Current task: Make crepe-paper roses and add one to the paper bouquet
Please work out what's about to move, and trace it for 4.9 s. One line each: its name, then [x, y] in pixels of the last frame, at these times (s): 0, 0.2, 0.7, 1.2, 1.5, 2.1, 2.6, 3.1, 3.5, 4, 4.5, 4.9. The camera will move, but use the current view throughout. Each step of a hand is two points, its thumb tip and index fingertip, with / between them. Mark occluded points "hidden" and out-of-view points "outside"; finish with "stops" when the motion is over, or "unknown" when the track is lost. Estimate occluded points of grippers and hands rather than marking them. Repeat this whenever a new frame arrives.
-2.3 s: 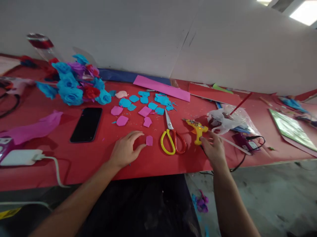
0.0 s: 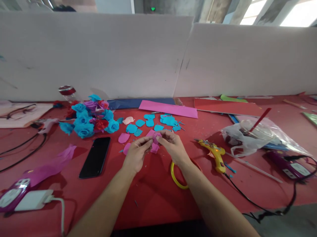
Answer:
left hand: [155, 141]/[154, 138] [155, 141]/[154, 140] [153, 141]/[153, 142] [152, 142]/[153, 142] [151, 140]/[153, 141] [155, 144]/[154, 142] [154, 142]/[154, 143] stops
right hand: [157, 137]/[156, 135] [157, 137]/[156, 138] [156, 138]/[157, 141] [156, 138]/[157, 140] [157, 139]/[157, 139] [156, 138]/[157, 140] [154, 139]/[156, 140] [154, 138]/[155, 142] stops

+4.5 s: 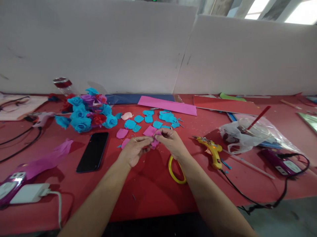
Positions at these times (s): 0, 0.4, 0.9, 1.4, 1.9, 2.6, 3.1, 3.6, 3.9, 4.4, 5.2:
pink crepe-paper petal: [156, 135] [155, 135] [154, 136] [153, 138] [152, 138] [153, 139] [152, 139] stops
right hand: [155, 136]/[156, 138] [155, 136]/[156, 138] [154, 137]/[154, 138] [152, 137]/[154, 137] [153, 137]/[154, 138] [152, 137]/[154, 138] [153, 138]/[152, 139] [151, 139]/[150, 139] [151, 139]/[150, 140] [152, 137]/[152, 141] [151, 136]/[149, 140]

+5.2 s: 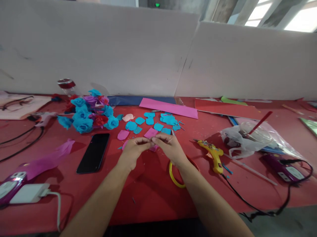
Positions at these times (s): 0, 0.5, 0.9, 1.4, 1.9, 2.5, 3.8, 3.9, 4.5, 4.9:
pink crepe-paper petal: [152, 140] [154, 141] [153, 141] [152, 140] [123, 122] hidden hidden hidden hidden hidden
pink crepe-paper petal: [154, 147] [154, 147] [154, 147] [154, 147] [154, 147] [158, 143] [158, 141] [157, 141] [158, 137] [158, 141]
pink crepe-paper petal: hidden hidden hidden hidden hidden hidden hidden [157, 145] [158, 155] [158, 155]
thin stem stick: hidden [150, 151] [142, 145] [133, 137] [125, 130] [126, 134] [133, 135] [134, 135] [151, 154] [148, 156]
left hand: [155, 142]/[154, 141] [155, 143]/[154, 142] [155, 143]/[154, 142] [155, 142]/[153, 139] [126, 128]/[123, 128] [133, 133]/[131, 132] [141, 137]/[139, 135] [141, 136]/[139, 135] [154, 142]/[152, 141] [153, 144]/[151, 143]
right hand: [153, 138]/[151, 142] [154, 138]/[151, 139] [154, 139]/[154, 140] [153, 140]/[153, 141] [166, 134]/[163, 135] [161, 145]/[159, 140] [165, 145]/[161, 145] [165, 140]/[162, 140] [164, 138]/[161, 138] [164, 137]/[162, 137]

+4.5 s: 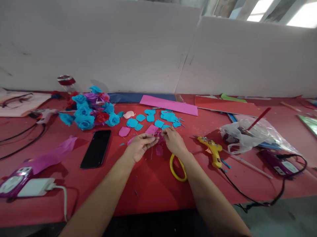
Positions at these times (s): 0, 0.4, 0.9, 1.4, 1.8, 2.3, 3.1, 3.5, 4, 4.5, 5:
right hand: [164, 134]/[162, 135] [165, 133]/[163, 134] [166, 132]/[163, 133] [159, 132]/[161, 125] [160, 129]/[160, 131] [159, 131]/[157, 135] [155, 134]/[155, 135] [156, 134]/[155, 135] [156, 135]/[157, 135] stops

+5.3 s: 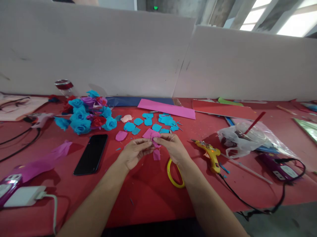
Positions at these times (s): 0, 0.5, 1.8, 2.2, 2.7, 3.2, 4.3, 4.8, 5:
right hand: [154, 139]/[154, 141] [154, 137]/[155, 143] [154, 139]/[154, 143] [153, 139]/[154, 142] [151, 141]/[152, 140] [153, 138]/[156, 142] [206, 151]/[207, 152] [212, 156]/[214, 158] [214, 157]/[215, 160]

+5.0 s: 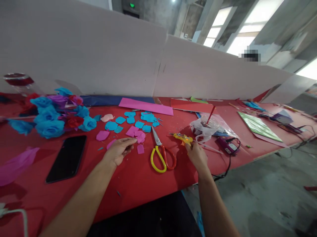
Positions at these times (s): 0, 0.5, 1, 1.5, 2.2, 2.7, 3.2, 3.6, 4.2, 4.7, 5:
yellow hot glue gun: [186, 140] [178, 145] [164, 143] [163, 144] [163, 145] [163, 146] [165, 147] [180, 135] [178, 141] stops
pink crepe-paper petal: [141, 137] [140, 137] [142, 139] [142, 139] [142, 140] [142, 139] [142, 138] [138, 134] [136, 131] stops
left hand: [138, 140]/[136, 140] [140, 141]/[138, 141] [140, 142]/[140, 143] [141, 142]/[141, 143] [141, 142]/[141, 143] [140, 142]/[140, 143] [139, 141]/[138, 141] [134, 137]/[134, 136] stops
right hand: [188, 143]/[188, 146] [172, 151]/[174, 155] [161, 148]/[161, 144] [160, 149]/[160, 144] [160, 150]/[160, 145] [160, 151]/[160, 148] [163, 151]/[164, 148] [178, 140]/[181, 144] [137, 137]/[136, 133] stops

